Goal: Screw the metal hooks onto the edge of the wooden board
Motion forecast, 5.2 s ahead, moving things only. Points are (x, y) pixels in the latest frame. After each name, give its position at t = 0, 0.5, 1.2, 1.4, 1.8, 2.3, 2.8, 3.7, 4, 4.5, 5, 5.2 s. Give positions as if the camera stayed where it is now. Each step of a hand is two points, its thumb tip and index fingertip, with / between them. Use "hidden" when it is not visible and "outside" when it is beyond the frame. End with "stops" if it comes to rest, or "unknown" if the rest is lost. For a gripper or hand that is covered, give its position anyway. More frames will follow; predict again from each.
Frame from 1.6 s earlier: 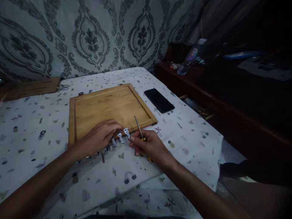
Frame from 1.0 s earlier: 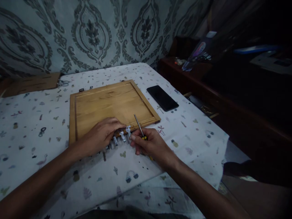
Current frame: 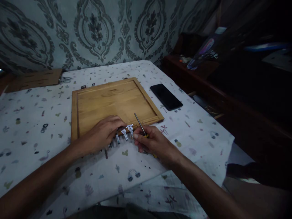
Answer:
yellow-handled screwdriver: (146, 136) (146, 135) (150, 135) (148, 132) (147, 132) (146, 133) (145, 133) (145, 134) (146, 134) (150, 133) (149, 123) (158, 132)
left hand: (121, 126)/(127, 130) (116, 129)/(132, 133) (117, 129)/(128, 133) (121, 130)/(129, 132) (134, 141)/(131, 129) (138, 135)/(132, 129) (136, 133)/(133, 127) (134, 136)/(132, 126) (135, 134)/(132, 126) stops
right hand: (132, 135)/(136, 140) (132, 134)/(136, 138) (135, 134)/(133, 134) (135, 131)/(131, 128) (136, 131)/(127, 124) (135, 133)/(126, 127) (137, 133)/(126, 125) (136, 134)/(128, 128) (137, 134)/(128, 128) (139, 130)/(132, 125) (149, 122)/(144, 106) (151, 121)/(141, 122)

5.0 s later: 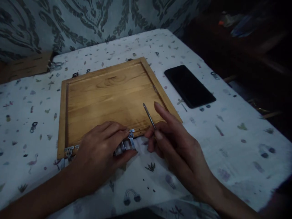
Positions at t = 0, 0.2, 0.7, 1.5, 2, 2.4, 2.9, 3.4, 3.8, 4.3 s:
yellow-handled screwdriver: (157, 134) (172, 160) (238, 157) (210, 155) (202, 153) (200, 154) (202, 156) (199, 156) (198, 155) hidden
small metal hook: (132, 141) (134, 140) (147, 138) (143, 140) (141, 140) (140, 141) (139, 140) (139, 140) (139, 139) (133, 140)
right hand: (157, 133)/(151, 106) (160, 133)/(142, 135) (184, 137)/(165, 126) (161, 137)/(168, 153) (157, 139)/(163, 151) (154, 143)/(163, 152) (155, 143)/(164, 154) (151, 145)/(164, 157) (151, 145)/(162, 156) (173, 118)/(166, 138)

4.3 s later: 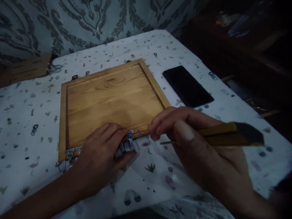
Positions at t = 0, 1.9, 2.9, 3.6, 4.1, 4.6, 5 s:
yellow-handled screwdriver: (217, 135) hidden hidden hidden hidden hidden (187, 142)

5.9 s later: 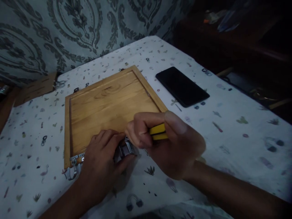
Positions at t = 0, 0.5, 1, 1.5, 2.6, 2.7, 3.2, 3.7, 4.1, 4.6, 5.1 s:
yellow-handled screwdriver: (157, 132) (158, 131) (149, 134) (151, 137) (142, 151) (146, 151) (150, 148) (153, 149) (155, 151) (154, 150) (153, 148)
left hand: (131, 149)/(127, 138) (132, 152)/(127, 138) (65, 111)/(64, 108) (59, 98)/(55, 95) (73, 108)/(71, 109) (89, 123)/(87, 122) (126, 139)/(127, 140) (128, 141)/(127, 143) (131, 141)/(128, 145) (130, 140)/(129, 145) (129, 137)/(129, 140)
right hand: (145, 110)/(158, 146) (151, 106)/(154, 147) (151, 113)/(147, 145) (155, 117)/(148, 147) unknown

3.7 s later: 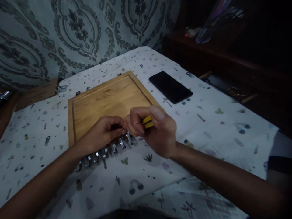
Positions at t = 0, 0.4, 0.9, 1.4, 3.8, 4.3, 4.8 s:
right hand: (150, 100)/(146, 135) (156, 97)/(146, 134) (151, 98)/(145, 134) (154, 101)/(145, 135) (154, 105)/(150, 140) (162, 102)/(151, 141) (153, 106)/(150, 139)

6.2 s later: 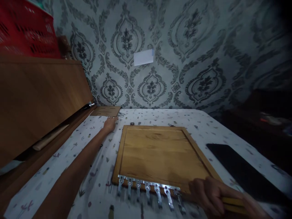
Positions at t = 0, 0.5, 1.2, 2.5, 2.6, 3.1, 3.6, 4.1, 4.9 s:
yellow-handled screwdriver: (232, 205) (231, 205) (238, 209) (239, 209) (239, 210) (240, 210) (240, 211) (238, 210) (238, 209)
left hand: (118, 122)/(117, 119) (119, 122)/(118, 119) (143, 142)/(138, 140) (184, 193)/(184, 195) (184, 194)/(184, 195) (184, 197)/(185, 197) (178, 188)/(183, 194) outside/(173, 204) (169, 210)/(185, 209)
right hand: (244, 195)/(221, 212) (243, 195)/(221, 212) (248, 195)/outside (238, 193)/outside (240, 192)/outside (245, 197)/outside (260, 196)/outside (259, 196)/outside (243, 192)/outside

